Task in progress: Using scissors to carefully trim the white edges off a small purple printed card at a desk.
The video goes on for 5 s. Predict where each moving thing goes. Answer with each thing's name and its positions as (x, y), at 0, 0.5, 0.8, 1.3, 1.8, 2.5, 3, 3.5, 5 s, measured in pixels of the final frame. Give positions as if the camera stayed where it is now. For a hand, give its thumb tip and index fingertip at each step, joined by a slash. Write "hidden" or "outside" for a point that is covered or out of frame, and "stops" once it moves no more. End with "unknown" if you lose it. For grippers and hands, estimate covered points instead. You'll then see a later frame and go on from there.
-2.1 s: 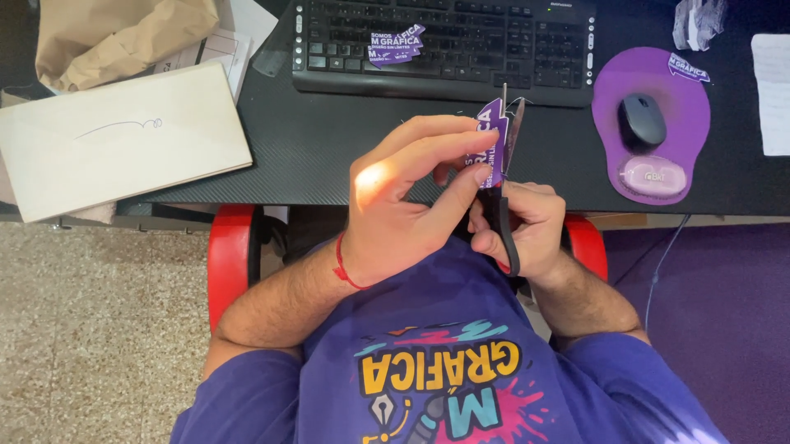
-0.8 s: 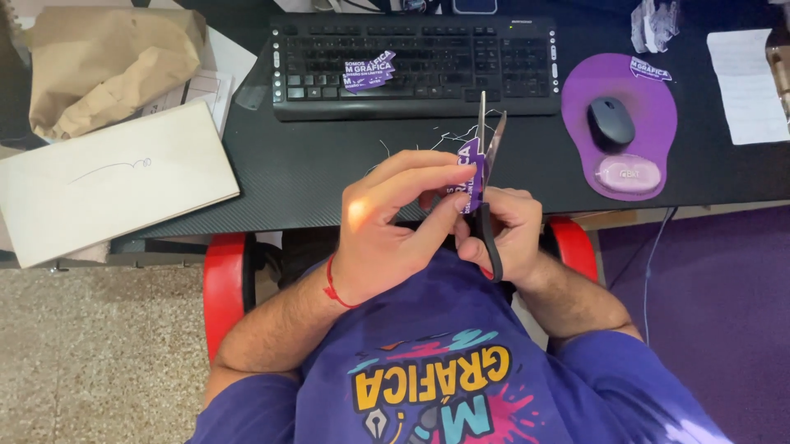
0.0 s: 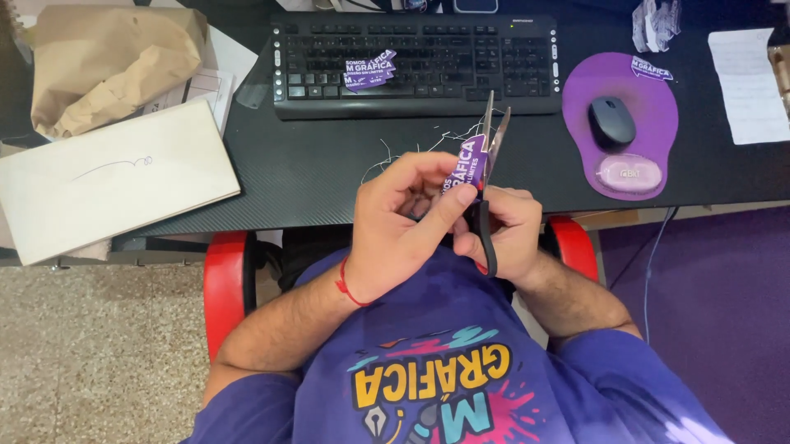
black and red scissors: (484, 189) (490, 190) (491, 190) (486, 196) (484, 197) (474, 205) (476, 207) (478, 204) (419, 236)
small purple printed card: (467, 169) (469, 177) (464, 175) (450, 168) (449, 164) (439, 173) (440, 187) (447, 188) (397, 233)
left hand: (471, 191)/(464, 173) (471, 200)/(469, 186) (459, 190)/(461, 177) (431, 174)/(427, 150) (427, 167)/(423, 145) (454, 163)/(460, 154) (457, 178)/(458, 175) (464, 179)/(461, 177) (393, 217)/(389, 210)
right hand: (460, 248)/(464, 232) (470, 257)/(463, 231) (472, 258)/(469, 239) (467, 264)/(452, 185) (468, 262)/(450, 186) (464, 272)/(442, 193) (471, 276)/(443, 208) (467, 269)/(461, 247) (414, 294)/(392, 231)

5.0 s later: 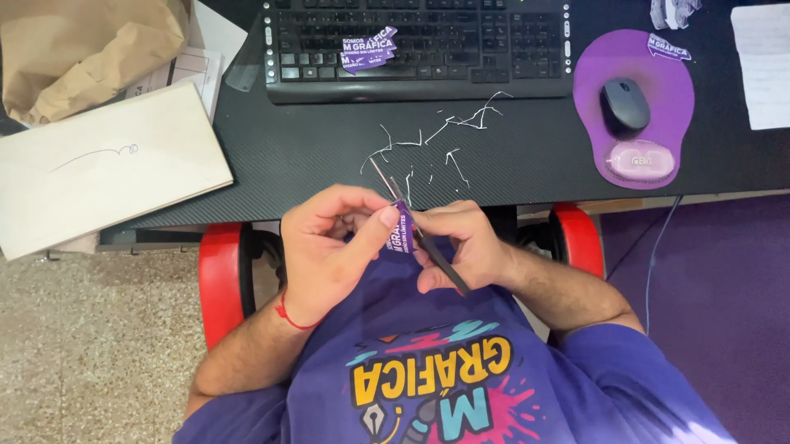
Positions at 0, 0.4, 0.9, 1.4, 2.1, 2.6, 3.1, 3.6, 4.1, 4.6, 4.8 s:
black and red scissors: (421, 232) (428, 231) (435, 228) (435, 220) (447, 154) (488, 158) (547, 123) (783, 45) (706, 19) outside outside
small purple printed card: (397, 228) (406, 219) (418, 221) (422, 219) (385, 140) (350, 74) (366, 54) stops
small purple printed card: (669, 48) (669, 48) (669, 48) (669, 48) (669, 48) (669, 48) (669, 48) (669, 48) (669, 48) (566, 97) (524, 118)
left hand: (393, 212)/(389, 204) (398, 199)/(396, 195) (407, 198)/(406, 193) (410, 193)/(409, 188) (372, 121)/(372, 120) (347, 52)/(349, 51) outside (416, 212)/(426, 171) (422, 199)/(421, 142) (429, 202)/(421, 160) (429, 197)/(422, 158)
right hand: (415, 293)/(392, 226) (432, 293)/(423, 269) (424, 284)/(421, 259) (414, 272)/(419, 246) (437, 191)/(452, 147) (492, 187)/(497, 155) (532, 166)/(551, 121) (728, 64)/(776, 35) (672, 60)/(705, 30) (729, 44)/(761, 6) (724, 64)/(778, 37)

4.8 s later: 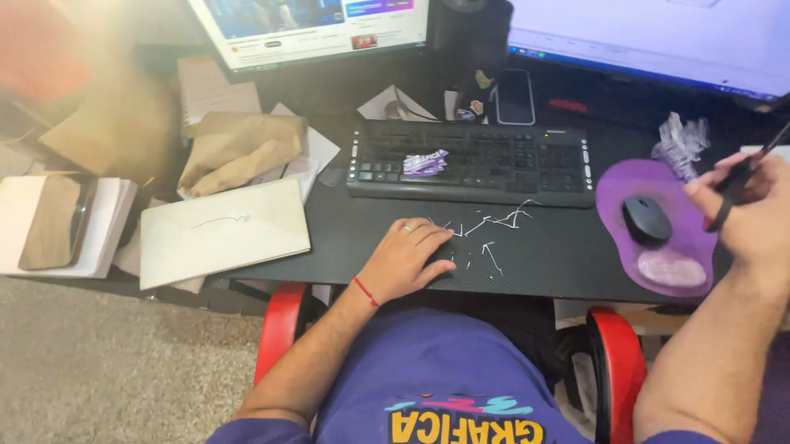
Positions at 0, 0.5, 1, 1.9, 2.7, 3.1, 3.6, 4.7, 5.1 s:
black and red scissors: (744, 170) (473, 219) (491, 216) (439, 264) stops
small purple printed card: (533, 210) (444, 243) (435, 235) (390, 243) (391, 251) (404, 259) (412, 263) stops
left hand: (454, 266)/(450, 234) (433, 255)/(436, 251) (443, 244)/(444, 238) (412, 243)/(404, 235) (409, 249)/(406, 242) (422, 257)/(414, 252) (429, 258)/(421, 254) stops
right hand: (691, 183)/(727, 167) (461, 252)/(462, 224) (456, 248)/(463, 223) (424, 308)/(427, 278) (421, 318)/(414, 272) (423, 321)/(413, 283) (426, 316)/(419, 286) stops

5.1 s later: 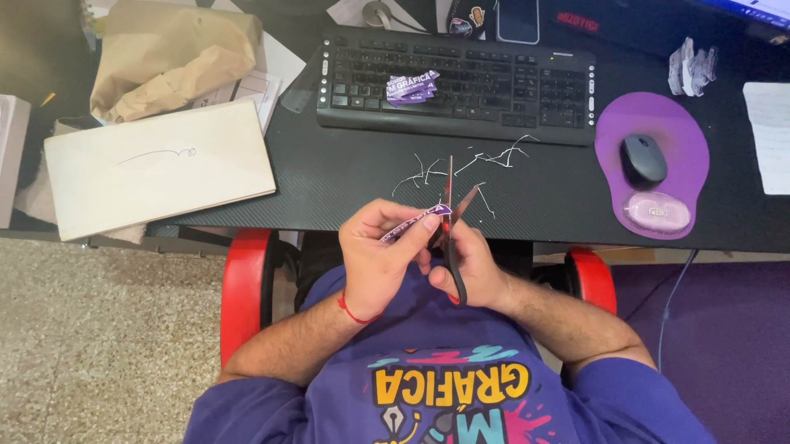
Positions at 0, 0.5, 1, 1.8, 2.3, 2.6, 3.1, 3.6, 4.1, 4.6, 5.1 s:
small purple printed card: (415, 222) (418, 223) (420, 222) (406, 208) (402, 208) (402, 207) (400, 205) (399, 193) (400, 198) stops
left hand: (433, 218)/(424, 215) (435, 219)/(426, 214) (436, 220)/(428, 214) (420, 214)/(406, 199) (420, 214)/(402, 196) (420, 215)/(402, 197) (420, 213)/(404, 198) (418, 207)/(418, 214) (422, 210)/(410, 229) stops

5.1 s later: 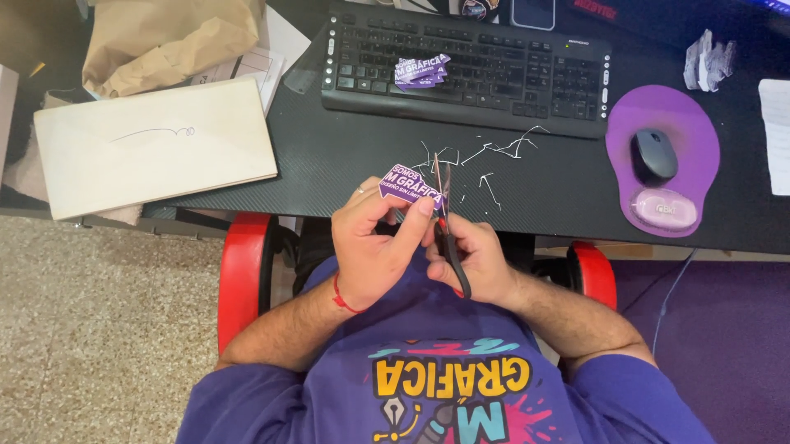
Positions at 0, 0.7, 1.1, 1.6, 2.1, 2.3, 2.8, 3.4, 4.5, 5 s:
black and red scissors: (443, 223) (468, 197) (476, 193) (497, 215) (506, 227) (505, 225) (505, 221) (507, 220) (521, 213) (505, 223)
small purple printed card: (411, 187) (419, 177) (431, 144) (480, 141) (507, 157) (507, 158) (504, 156) (484, 156) (485, 163) (504, 150)
left hand: (433, 198)/(423, 220) (431, 184)/(423, 177) (429, 159)/(418, 141) (478, 181)/(476, 150) (498, 196)/(499, 167) (492, 195)/(499, 171) (493, 195)/(495, 166) (496, 194)/(477, 173) (498, 200)/(478, 176) (486, 188)/(497, 163)
right hand: (425, 272)/(426, 248) (442, 245)/(444, 225) (462, 234)/(458, 214) (485, 283)/(470, 236) (487, 293)/(477, 244) (499, 286)/(472, 225) (496, 281)/(465, 210) (492, 282)/(470, 231) (491, 273)/(484, 230) (492, 282)/(473, 224)

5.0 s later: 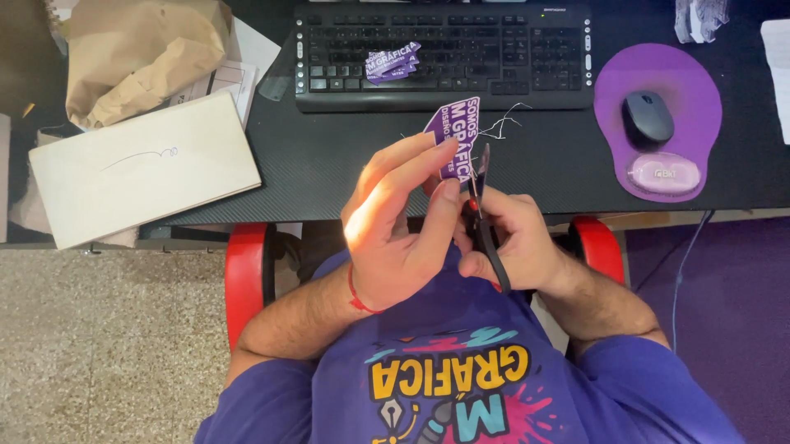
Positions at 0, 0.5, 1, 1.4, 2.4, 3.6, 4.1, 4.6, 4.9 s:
black and red scissors: (478, 210) (477, 208) (479, 204) (484, 216) (562, 148) (567, 128) (503, 193) (498, 217) (502, 224)
small purple printed card: (456, 138) (464, 141) (428, 133) (407, 88) (430, 105) (489, 156) (451, 117) (448, 126) (482, 135)
left hand: (446, 178)/(448, 152) (448, 177)/(454, 153) (420, 173)/(450, 165) (412, 185)/(434, 108) (426, 135)/(435, 129) (471, 185)/(467, 194) (450, 169)/(450, 137) (459, 185)/(447, 151) (462, 187)/(462, 175)
right hand: (466, 271)/(449, 214) (468, 267)/(450, 220) (480, 273)/(450, 219) (529, 277)/(458, 249) (549, 226)/(511, 176) (498, 151)/(527, 130) (469, 268)/(455, 178) (478, 277)/(464, 203) (495, 290)/(478, 194)

